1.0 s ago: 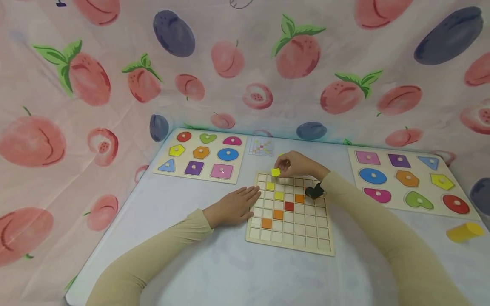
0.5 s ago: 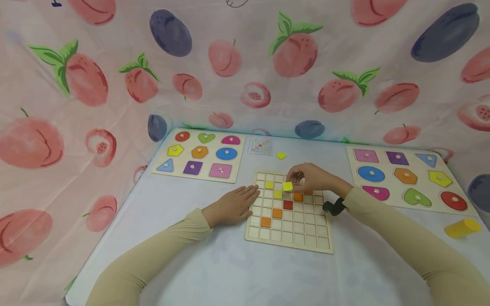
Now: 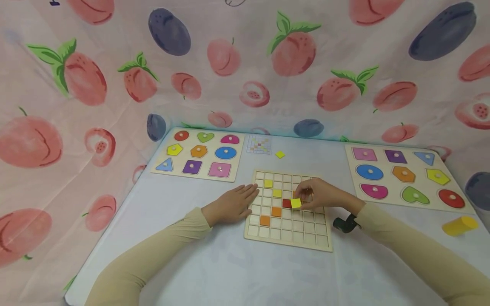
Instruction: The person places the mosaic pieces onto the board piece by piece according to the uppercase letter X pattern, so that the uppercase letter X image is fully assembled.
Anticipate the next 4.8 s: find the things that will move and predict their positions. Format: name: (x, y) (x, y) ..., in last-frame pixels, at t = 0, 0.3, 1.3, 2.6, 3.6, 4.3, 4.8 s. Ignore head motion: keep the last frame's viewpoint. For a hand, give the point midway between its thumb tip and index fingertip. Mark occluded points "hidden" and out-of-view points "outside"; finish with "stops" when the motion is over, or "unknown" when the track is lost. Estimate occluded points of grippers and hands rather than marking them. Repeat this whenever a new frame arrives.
yellow square mosaic tile: (296, 203) (299, 210) (298, 214) stops
right hand: (298, 204) (301, 211) (302, 215) (298, 171) (282, 150) (281, 155) (282, 157)

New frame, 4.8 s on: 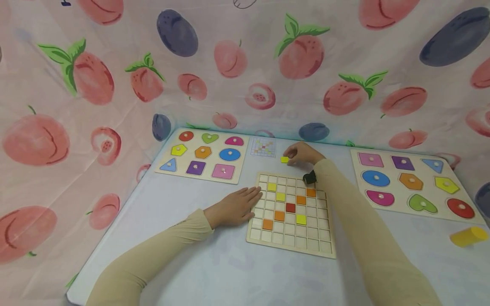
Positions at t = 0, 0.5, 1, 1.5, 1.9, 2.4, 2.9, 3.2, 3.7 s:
yellow square mosaic tile: (285, 160) (285, 160) (288, 161) (295, 165) (298, 179) (309, 200) (315, 222) (314, 228) hidden
right hand: (286, 160) (287, 161) (291, 162) (297, 167) (300, 180) (310, 201) (316, 222) (316, 229) unknown

